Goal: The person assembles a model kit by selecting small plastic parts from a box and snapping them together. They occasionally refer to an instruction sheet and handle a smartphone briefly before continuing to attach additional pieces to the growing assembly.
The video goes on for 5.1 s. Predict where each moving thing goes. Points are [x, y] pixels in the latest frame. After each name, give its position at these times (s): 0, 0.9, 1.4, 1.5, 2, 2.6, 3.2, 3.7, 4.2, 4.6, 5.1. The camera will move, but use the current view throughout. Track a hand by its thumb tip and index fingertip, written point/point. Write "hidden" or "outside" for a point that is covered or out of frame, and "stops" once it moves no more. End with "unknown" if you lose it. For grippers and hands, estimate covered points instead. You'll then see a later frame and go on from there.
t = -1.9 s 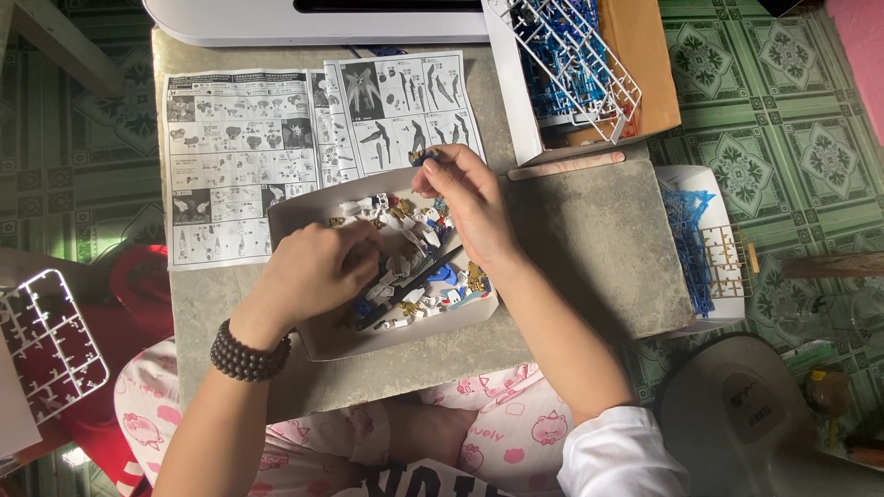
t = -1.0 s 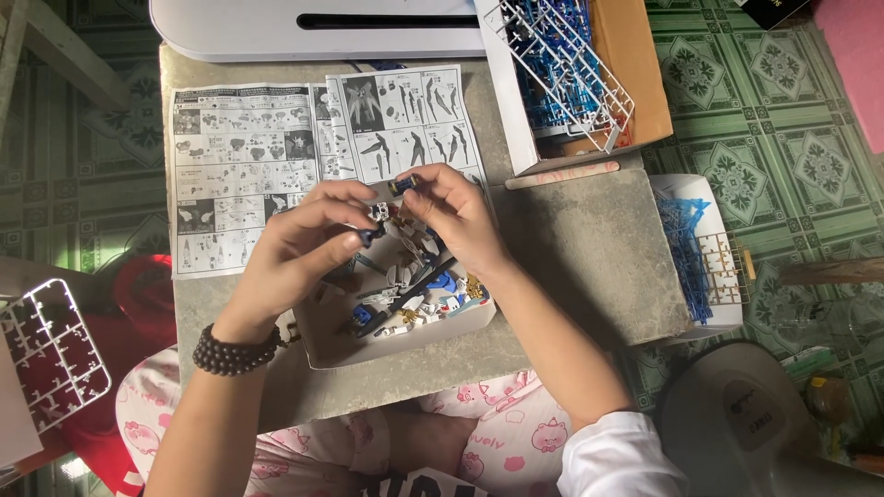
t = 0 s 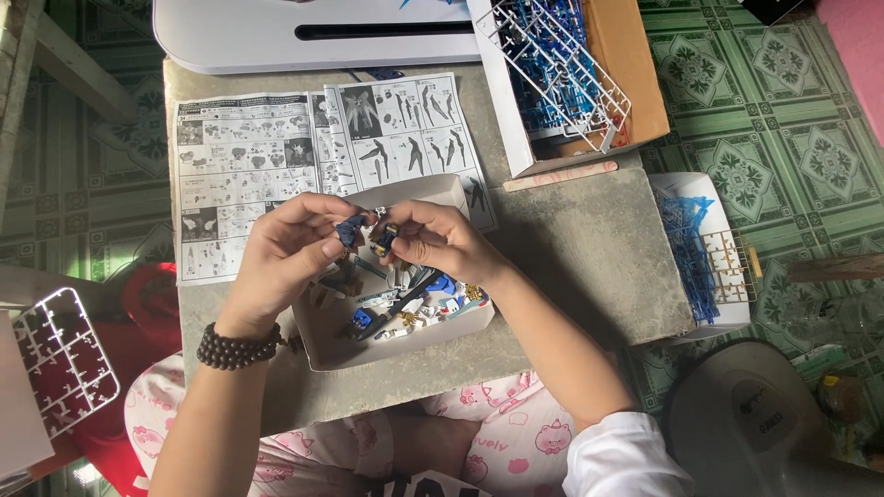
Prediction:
small dark blue armor piece: [349, 231] [379, 240] stops
left hand: [342, 245]/[347, 211] [374, 264]/[378, 225] [378, 252]/[380, 220] [379, 251]/[381, 219] [387, 252]/[388, 225] [379, 250]/[382, 220] [373, 244]/[375, 217] [377, 241]/[380, 222] [381, 240]/[383, 221] [387, 251]/[380, 225] [385, 248]/[383, 215]
right hand: [397, 244]/[379, 236] [395, 236]/[384, 243] [396, 228]/[383, 236] [395, 227]/[385, 236] [394, 233]/[383, 236] [398, 226]/[388, 239] [398, 223]/[390, 237] [398, 221]/[392, 232] [397, 222]/[391, 234] [395, 227]/[389, 234] [394, 234]/[389, 238]

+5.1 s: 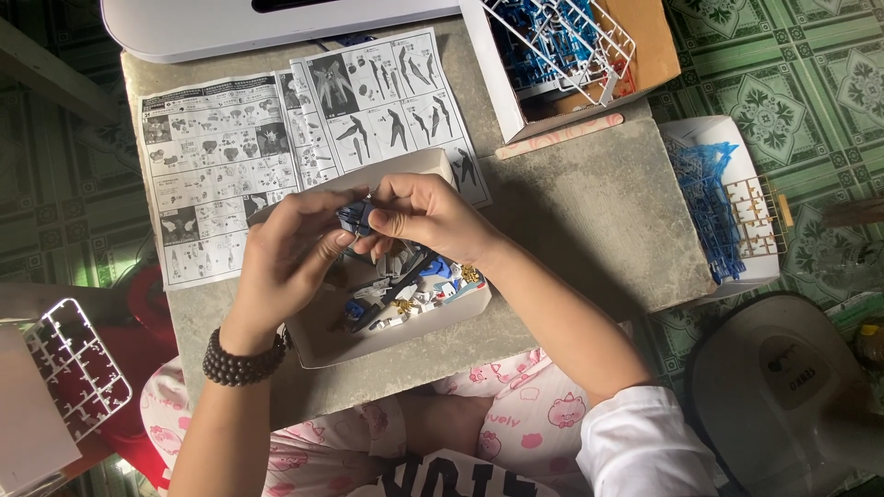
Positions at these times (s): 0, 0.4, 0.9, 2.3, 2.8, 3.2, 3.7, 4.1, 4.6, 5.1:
small black and gold model part: [360, 218] [355, 222] [354, 218] [350, 231] [351, 235] [350, 230] [352, 227] [354, 219] stops
small dark blue armor piece: [355, 218] [350, 223] [348, 220] [344, 231] [345, 235] [346, 230] [348, 227] [350, 219] stops
left hand: [358, 233]/[353, 198] [353, 235]/[346, 208] [349, 237]/[340, 207] [341, 245]/[332, 217] [341, 250]/[337, 221] [344, 246]/[340, 216] [348, 247]/[340, 210] [353, 242]/[344, 210] [356, 240]/[341, 220] [350, 229]/[341, 217]
right hand: [370, 216]/[368, 221] [365, 223]/[355, 210] [362, 224]/[352, 197] [361, 235]/[350, 214] [363, 237]/[357, 218] [362, 235]/[362, 215] [364, 227]/[364, 210] [361, 218]/[366, 207] [372, 205]/[373, 210] [372, 205]/[363, 198]

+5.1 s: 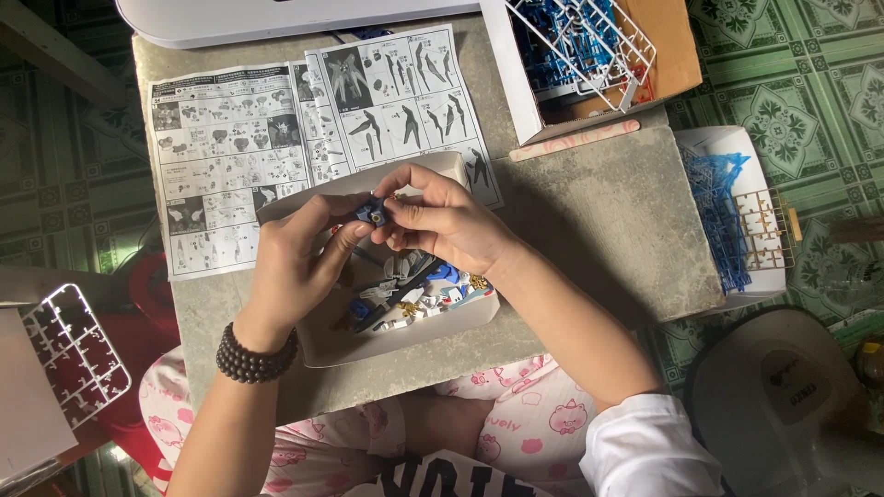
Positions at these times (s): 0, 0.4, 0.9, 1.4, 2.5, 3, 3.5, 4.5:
small black and gold model part: [376, 213] [374, 209] [373, 209] [375, 211] [360, 227] [366, 224] [372, 231] [403, 164]
small dark blue armor piece: [369, 211] [367, 209] [366, 209] [369, 212] [357, 227] [363, 224] [369, 231] [400, 163]
left hand: [368, 224]/[359, 211] [360, 222]/[355, 207] [359, 223]/[357, 207] [365, 224]/[359, 212] [372, 246]/[349, 203] [368, 240]/[361, 193] [376, 243]/[370, 210] outside
right hand: [390, 201]/[380, 193] [389, 207]/[384, 190] [385, 209]/[381, 194] [381, 216]/[383, 196] [382, 241]/[369, 211] [372, 239]/[360, 206] [376, 238]/[366, 221] [406, 180]/[405, 151]

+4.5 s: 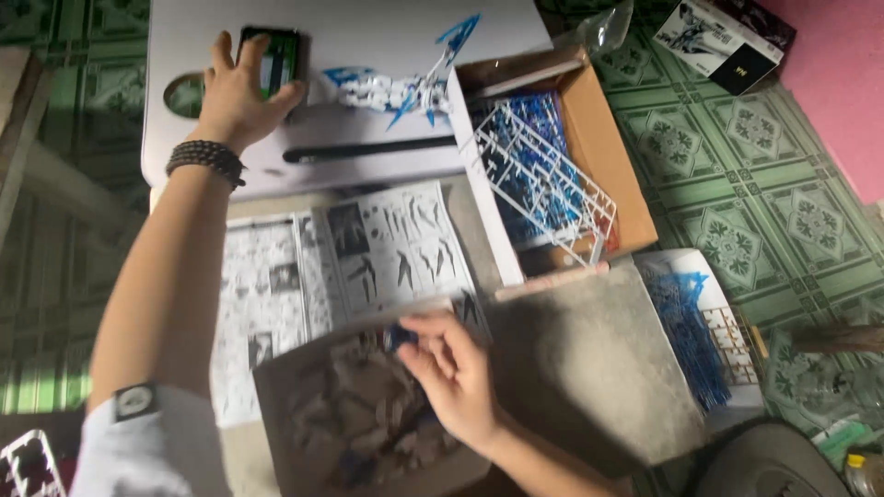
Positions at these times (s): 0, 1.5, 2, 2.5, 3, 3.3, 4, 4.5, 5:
small black and gold model part: [401, 338] [392, 350] [392, 351] [389, 354] [387, 353] [387, 355] [386, 352] [413, 359] [375, 392]
small dark blue armor piece: [398, 338] [389, 352] [389, 352] [387, 355] [384, 355] [384, 357] [383, 353] [410, 359] [372, 392]
left hand: [296, 91]/[262, 36] [302, 111]/[217, 72] [284, 119]/[273, 105] [316, 123]/[292, 87] [302, 109]/[257, 74] [313, 114]/[268, 68] [290, 105]/[252, 70] [401, 400]/[390, 343] [394, 418]/[372, 368]
right hand: [403, 354]/[403, 327] [396, 368]/[395, 340] [397, 368]/[398, 342] [393, 371]/[395, 347] [393, 371]/[392, 348] [390, 374]/[392, 350] [388, 370]/[390, 346] [411, 365]/[411, 340] [381, 397]/[372, 379]

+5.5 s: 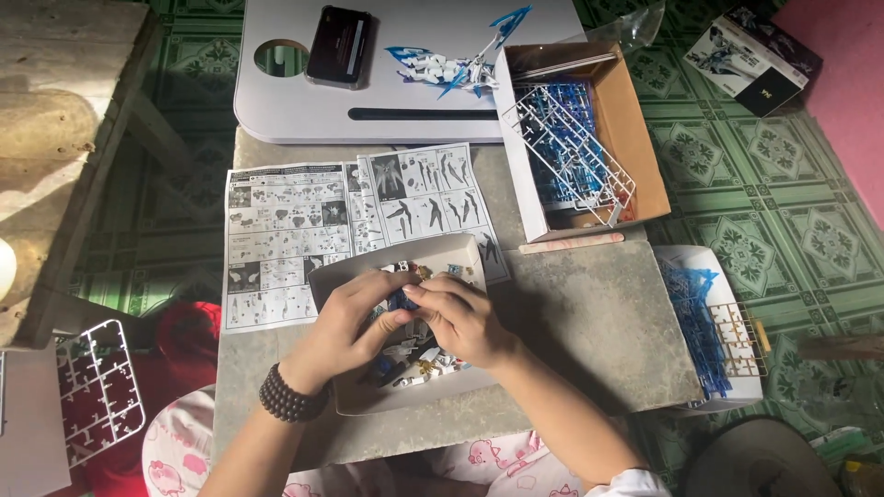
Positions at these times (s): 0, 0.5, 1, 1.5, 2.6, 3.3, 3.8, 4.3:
left hand: [411, 316]/[420, 278] [408, 305]/[404, 255] [411, 300]/[406, 258] [414, 304]/[410, 266] [401, 299]/[393, 278] [411, 315]/[394, 306] [412, 317]/[397, 299] [414, 305]/[407, 281]
right hand: [409, 302]/[402, 288] [419, 291]/[410, 274] [418, 293]/[408, 266] [414, 300]/[403, 277] [412, 288]/[398, 265] [409, 291]/[405, 272] [418, 286]/[404, 273] [423, 285]/[404, 274]

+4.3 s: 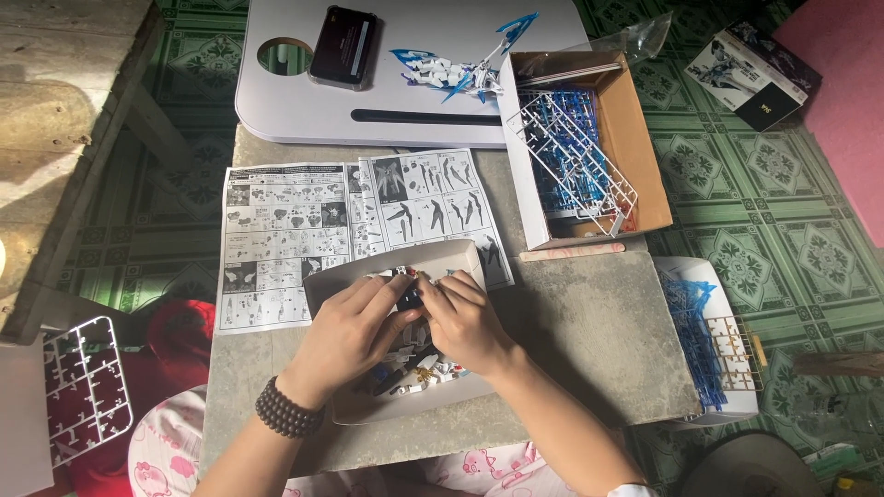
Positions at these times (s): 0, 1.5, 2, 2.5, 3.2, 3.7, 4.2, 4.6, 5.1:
small black and gold model part: [410, 297] [403, 295] [408, 284] [392, 295] [410, 289] [413, 294] [415, 295] [416, 298] [407, 292]
small dark blue armor piece: [409, 297] [401, 295] [407, 284] [389, 295] [407, 289] [410, 294] [413, 295] [414, 298] [406, 292]
left hand: [417, 308]/[411, 284] [403, 305]/[413, 274] [406, 314]/[410, 252] [408, 299]/[397, 285] [398, 297]/[405, 274] [406, 305]/[418, 278] [405, 304]/[419, 278] [405, 303]/[424, 280] [391, 301]/[405, 280]
right hand: [426, 289]/[407, 277] [411, 300]/[407, 306] [415, 295]/[408, 294] [408, 298]/[399, 293] [418, 290]/[403, 281] [430, 285]/[411, 290] [430, 278]/[406, 288] [430, 282]/[416, 297] [423, 294]/[415, 299]

